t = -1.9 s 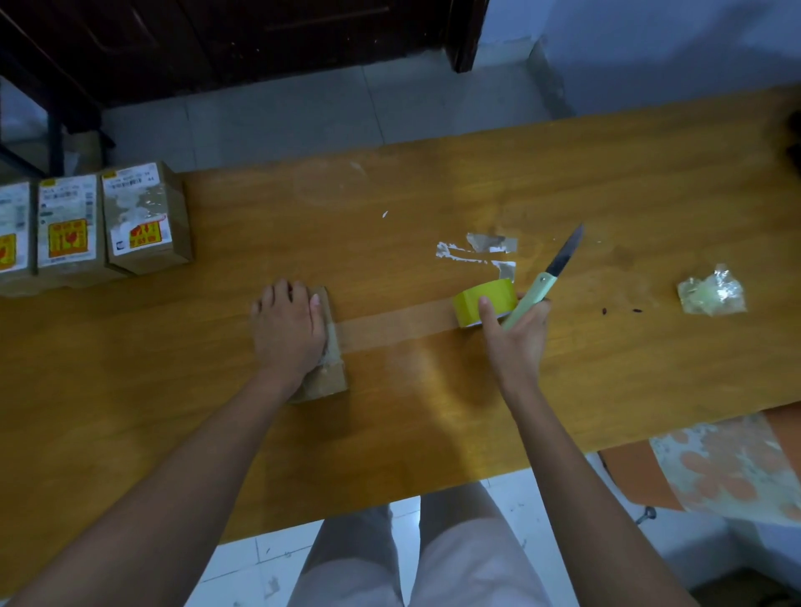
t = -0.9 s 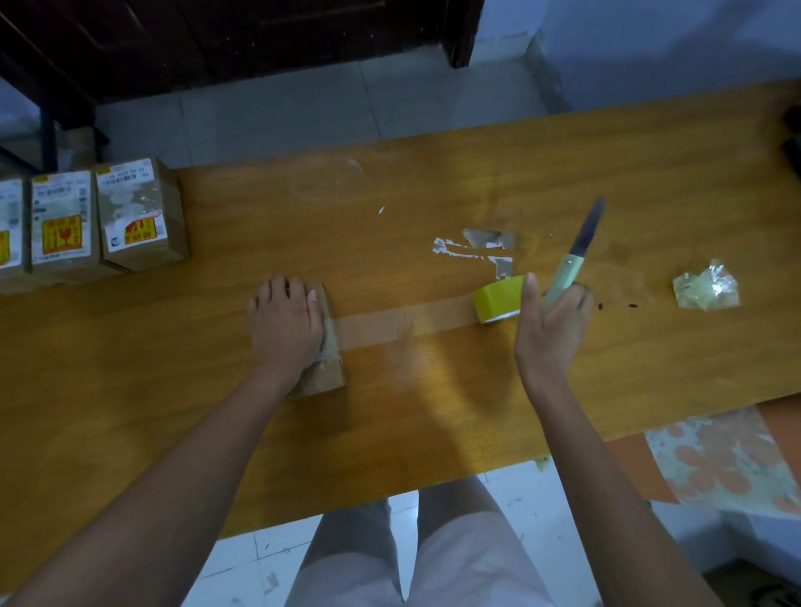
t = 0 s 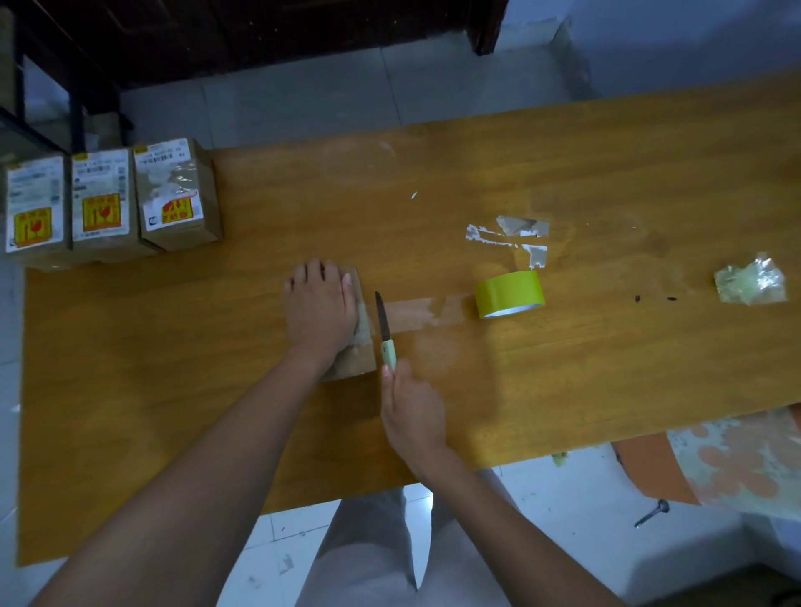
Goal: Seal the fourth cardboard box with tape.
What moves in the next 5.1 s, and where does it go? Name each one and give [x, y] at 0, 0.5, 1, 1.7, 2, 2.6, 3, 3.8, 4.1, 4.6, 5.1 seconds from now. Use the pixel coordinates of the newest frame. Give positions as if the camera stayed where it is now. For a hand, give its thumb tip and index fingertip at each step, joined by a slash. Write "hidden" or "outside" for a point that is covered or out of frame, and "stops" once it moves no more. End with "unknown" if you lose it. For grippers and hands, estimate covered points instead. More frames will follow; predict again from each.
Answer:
cardboard box with shipping label: [349, 328] [349, 328] [349, 328] [350, 329] [345, 328] [330, 324] [327, 323] [371, 286] [424, 237] [495, 209] [529, 194]
knife with pale green handle: [387, 340] [385, 345] [384, 344] [392, 357] [417, 275] [430, 219] stops
left hand: [341, 278]/[327, 282] [342, 276]/[330, 282] [341, 277]/[329, 283] [341, 278]/[329, 284] [328, 273]/[324, 281] [309, 274]/[313, 279] [307, 274]/[312, 276] [331, 187]/[326, 190] [419, 198]/[396, 196] [464, 161]/[467, 158] [544, 159]/[511, 167]
right hand: [383, 365]/[387, 374] [382, 369]/[387, 380] [384, 374]/[390, 384] [391, 383]/[396, 396] [416, 299]/[425, 305] [348, 315]/[361, 273] [329, 352]/[354, 307] [416, 252]/[388, 266] [477, 180]/[424, 215] [561, 160]/[498, 216] [586, 151]/[533, 171]

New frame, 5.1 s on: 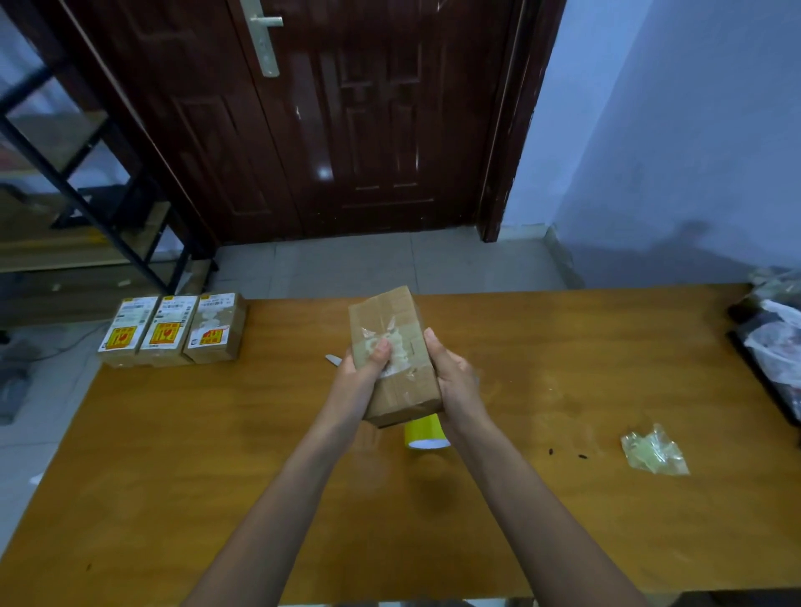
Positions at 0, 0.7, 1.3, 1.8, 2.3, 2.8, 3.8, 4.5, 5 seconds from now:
cardboard box with shipping label: [394, 355] [376, 356] [348, 367] [340, 370] [331, 350] [354, 341] [388, 343] [342, 375] [151, 435]
left hand: [393, 338]/[393, 338] [350, 328]/[361, 325] [339, 360]/[339, 333] [338, 370]/[335, 341] [332, 349]/[303, 326] [336, 337]/[327, 330] [383, 333]/[374, 339] [327, 357]/[337, 373] [101, 422]/[164, 431]
right hand: [422, 336]/[401, 342] [381, 352]/[380, 357] [363, 357]/[358, 361] [349, 365]/[348, 366] [334, 354]/[360, 339] [349, 345]/[369, 351] [395, 341]/[397, 356] [338, 378]/[347, 379] [145, 439]/[179, 433]

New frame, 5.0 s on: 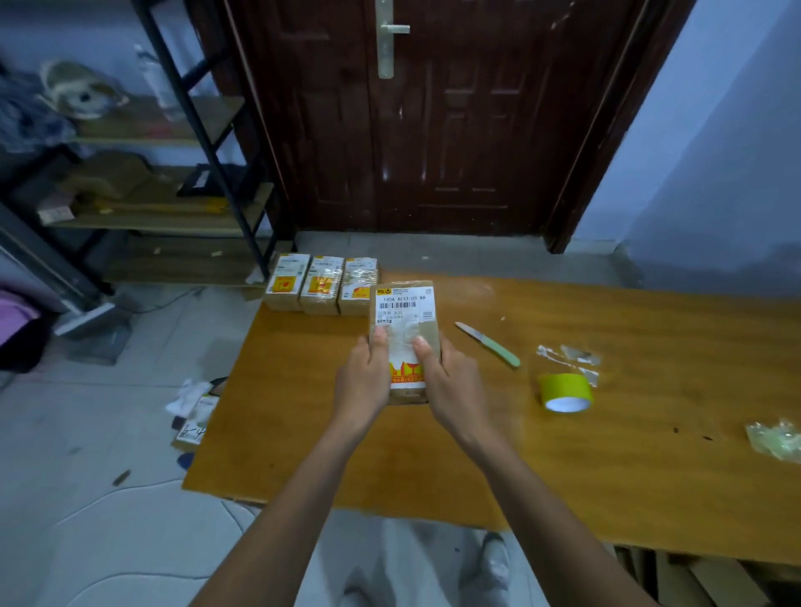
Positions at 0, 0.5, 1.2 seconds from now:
cardboard box with shipping label: [404, 340] [338, 341] [403, 280]
left hand: [380, 321]/[399, 343] [326, 321]/[336, 338] [328, 276]/[331, 280]
right hand: [417, 337]/[413, 346] [338, 342]/[344, 343] [412, 276]/[408, 284]

